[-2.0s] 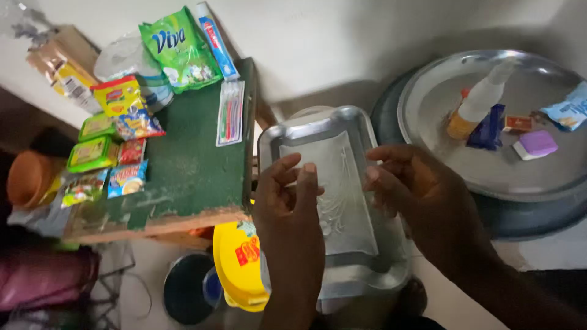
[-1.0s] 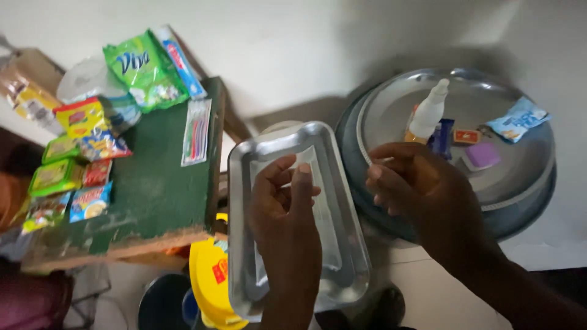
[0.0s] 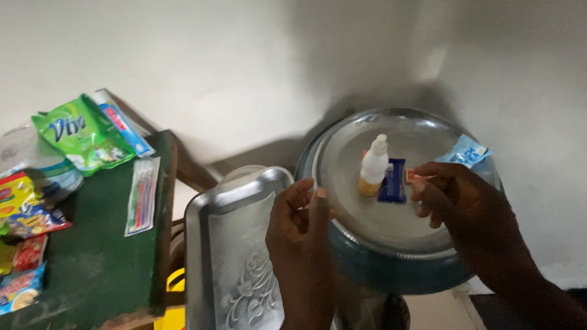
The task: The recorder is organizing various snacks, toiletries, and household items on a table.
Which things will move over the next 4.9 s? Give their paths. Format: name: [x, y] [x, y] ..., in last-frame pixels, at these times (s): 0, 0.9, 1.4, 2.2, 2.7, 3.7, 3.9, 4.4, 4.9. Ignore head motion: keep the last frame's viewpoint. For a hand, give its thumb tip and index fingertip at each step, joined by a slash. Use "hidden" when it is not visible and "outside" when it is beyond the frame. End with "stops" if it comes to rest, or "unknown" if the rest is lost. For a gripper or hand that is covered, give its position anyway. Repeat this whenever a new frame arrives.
light blue Rich Tea biscuit packet: [465, 153] [465, 153] [465, 153] [465, 153] [465, 148] [479, 127] [486, 121] [517, 90] [441, 138]
left hand: [318, 187]/[312, 187] [416, 171]/[396, 172] [416, 179]/[400, 180] [408, 171]/[388, 172] [434, 153]/[427, 159] [456, 132]/[449, 141] [459, 129]/[454, 135] [455, 105]/[430, 117] [401, 146]/[374, 144]
right hand: [414, 202]/[413, 183] [496, 173]/[491, 169] [485, 176]/[476, 173] [486, 147]/[485, 153] [467, 146]/[476, 138] [489, 124]/[496, 124] [502, 117]/[506, 118] [529, 102]/[523, 89] [461, 110]/[459, 114]

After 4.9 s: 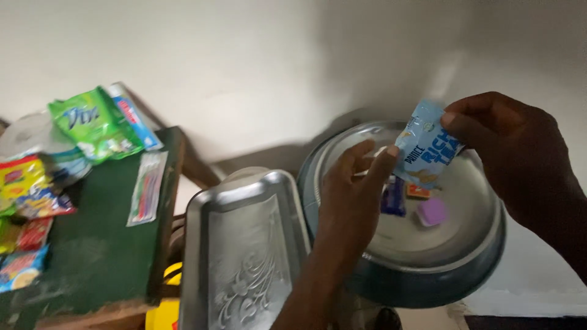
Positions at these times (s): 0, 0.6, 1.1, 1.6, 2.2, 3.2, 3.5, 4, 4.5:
light blue Rich Tea biscuit packet: [427, 146] [311, 221] [264, 245] [260, 261] [218, 287] outside outside outside outside
left hand: [390, 150]/[370, 147] [282, 228]/[303, 229] [240, 260]/[262, 254] [233, 294]/[254, 276] [197, 328]/[220, 305] outside outside outside outside
right hand: [453, 122]/[452, 126] [354, 174]/[359, 173] [304, 199]/[308, 207] [283, 203]/[288, 199] [247, 223]/[261, 235] [95, 269]/[126, 282] [81, 286]/[106, 295] [64, 300]/[92, 299] [48, 306]/[71, 301]

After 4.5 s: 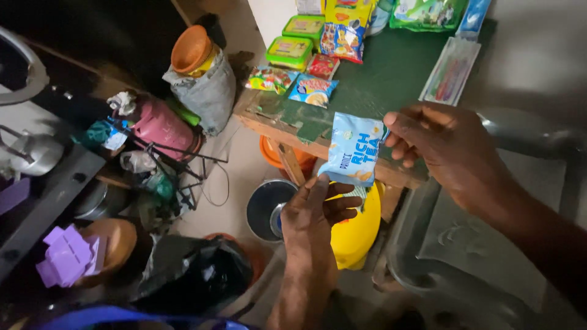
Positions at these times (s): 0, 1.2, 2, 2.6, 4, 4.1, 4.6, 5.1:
light blue Rich Tea biscuit packet: [354, 149] [252, 99] [260, 103] [259, 105] [256, 100] [256, 101] [251, 95] [245, 98]
left hand: [323, 180]/[340, 179] [255, 115]/[263, 112] [259, 119]/[262, 114] [259, 119]/[263, 115] [258, 116]/[262, 112] [259, 116]/[261, 113] [260, 117]/[262, 111] [259, 122]/[258, 115]
right hand: [394, 122]/[390, 130] [294, 130]/[292, 133] [290, 133]/[292, 138] [287, 132]/[290, 141] [290, 135]/[290, 134] stops

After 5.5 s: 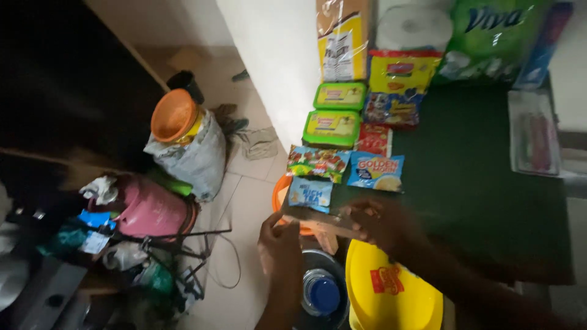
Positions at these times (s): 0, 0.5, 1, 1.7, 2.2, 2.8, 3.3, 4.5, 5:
left hand: [296, 223]/[283, 213] [324, 208]/[322, 196] [391, 214]/[391, 203] outside/[577, 276] outside outside outside outside outside
right hand: [359, 217]/[348, 214] [373, 211]/[369, 215] [423, 229]/[414, 236] outside outside outside outside outside outside

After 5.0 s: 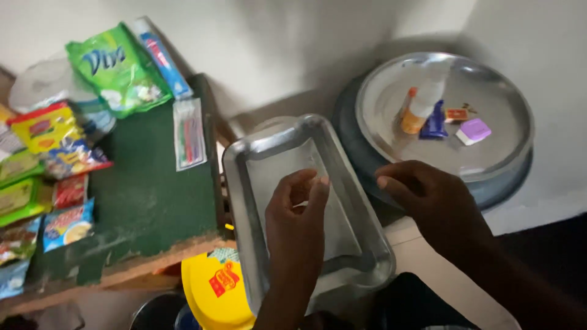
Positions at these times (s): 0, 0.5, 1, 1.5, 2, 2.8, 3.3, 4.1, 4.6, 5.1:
dark blue and brown McVitie's biscuit packet: [435, 121] [435, 121] [435, 121] [435, 121] [435, 121] [435, 121] [435, 121] [439, 130] [452, 113] [483, 89]
left hand: [322, 181]/[315, 175] [338, 168]/[329, 165] [411, 122]/[388, 133] [438, 113]/[415, 120] [436, 108]/[411, 116] [419, 104]/[399, 113] [424, 94]/[402, 110] [418, 104]/[399, 116] [444, 100]/[418, 115] [498, 86]/[469, 99]
right hand: [379, 180]/[385, 181] [400, 158]/[399, 163] [460, 129]/[453, 139] [470, 112]/[466, 121] [470, 104]/[463, 111] [455, 107]/[453, 103] [442, 106]/[440, 104] [440, 114]/[441, 118] [460, 99]/[461, 103] [496, 77]/[493, 81]

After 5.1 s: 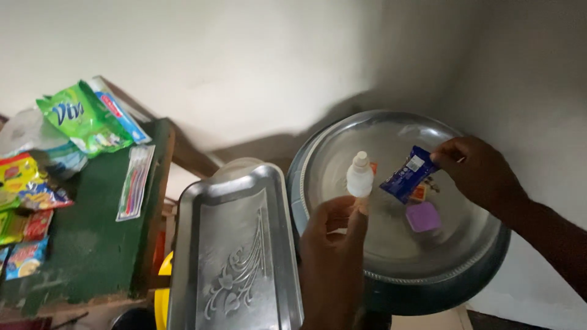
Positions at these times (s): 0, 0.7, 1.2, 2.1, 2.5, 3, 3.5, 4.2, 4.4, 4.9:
dark blue and brown McVitie's biscuit packet: [409, 174] [378, 235] [316, 270] [240, 301] [152, 310] [148, 305] [120, 313] [175, 317] [168, 329] outside
left hand: [364, 202]/[354, 202] [389, 260]/[374, 232] [352, 288]/[337, 224] [254, 261]/[270, 235] [179, 257]/[199, 232] [137, 278]/[157, 247] [115, 296]/[133, 267] [153, 328]/[176, 293] [143, 329]/[160, 292] outside/[184, 290]
right hand: [437, 157]/[440, 158] [425, 206]/[439, 210] [367, 226]/[385, 225] [320, 279]/[324, 268] [306, 291]/[304, 266] [257, 271]/[265, 282] [219, 264]/[236, 277] [266, 262]/[257, 243] [262, 260]/[252, 242] [195, 271]/[219, 265]

